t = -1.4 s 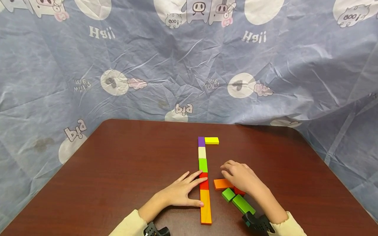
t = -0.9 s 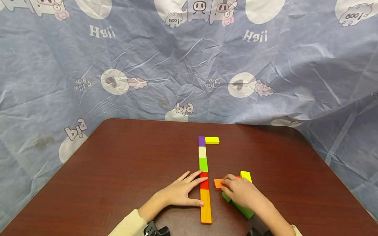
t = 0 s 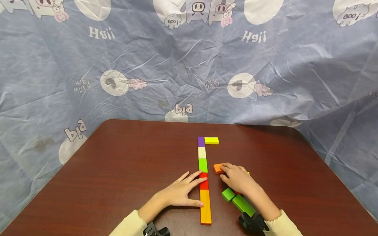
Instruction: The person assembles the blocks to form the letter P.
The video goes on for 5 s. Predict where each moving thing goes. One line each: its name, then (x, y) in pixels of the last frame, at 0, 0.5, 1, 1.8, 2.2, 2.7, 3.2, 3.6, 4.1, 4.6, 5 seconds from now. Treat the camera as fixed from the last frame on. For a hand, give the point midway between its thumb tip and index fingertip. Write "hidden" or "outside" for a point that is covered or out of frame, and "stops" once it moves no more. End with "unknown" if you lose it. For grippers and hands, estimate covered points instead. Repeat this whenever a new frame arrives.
orange block: (221, 168) (222, 164) (226, 154) (227, 145) stops
yellow block: (245, 180) (245, 180) (245, 180) (245, 180) (245, 180) (245, 180) (245, 180) (245, 180) (244, 178) (240, 169) (240, 160)
right hand: (225, 172) (226, 167) (230, 158) (230, 147) (229, 147) (229, 143) (235, 149) (242, 167) (246, 177) (246, 171) (244, 161)

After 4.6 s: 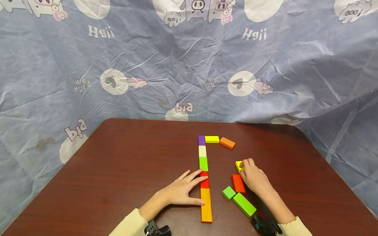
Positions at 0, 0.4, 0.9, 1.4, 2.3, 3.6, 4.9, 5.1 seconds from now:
yellow block: (241, 168) (241, 158) (239, 155) (239, 154) stops
red block: (238, 184) (238, 184) (238, 184) (238, 184) (238, 184) (238, 176) (239, 165) (239, 165)
right hand: (247, 170) (245, 159) (242, 156) (243, 156) (243, 155) (242, 178) (243, 165) (244, 165)

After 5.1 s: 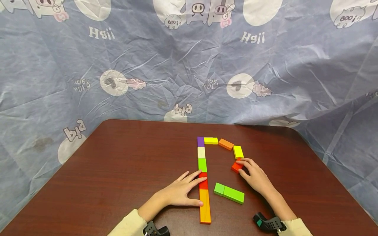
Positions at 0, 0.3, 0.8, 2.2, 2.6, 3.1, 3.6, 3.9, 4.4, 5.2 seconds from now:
long green block: (234, 195) (234, 195) (234, 195) (228, 174) (228, 172) (228, 172) (228, 172) (228, 172) (225, 171) (224, 171)
small green block: (219, 189) (219, 189) (219, 189) (219, 189) (219, 189) (217, 188) (212, 173) stops
right hand: (242, 166) (244, 166) (233, 174) (232, 174) (232, 173) (222, 189) (217, 179) (225, 175) (228, 175) (241, 167)

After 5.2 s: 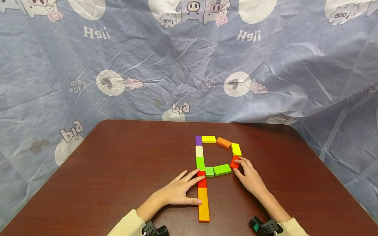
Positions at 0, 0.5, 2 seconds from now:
right hand: (239, 165) (229, 169) unknown

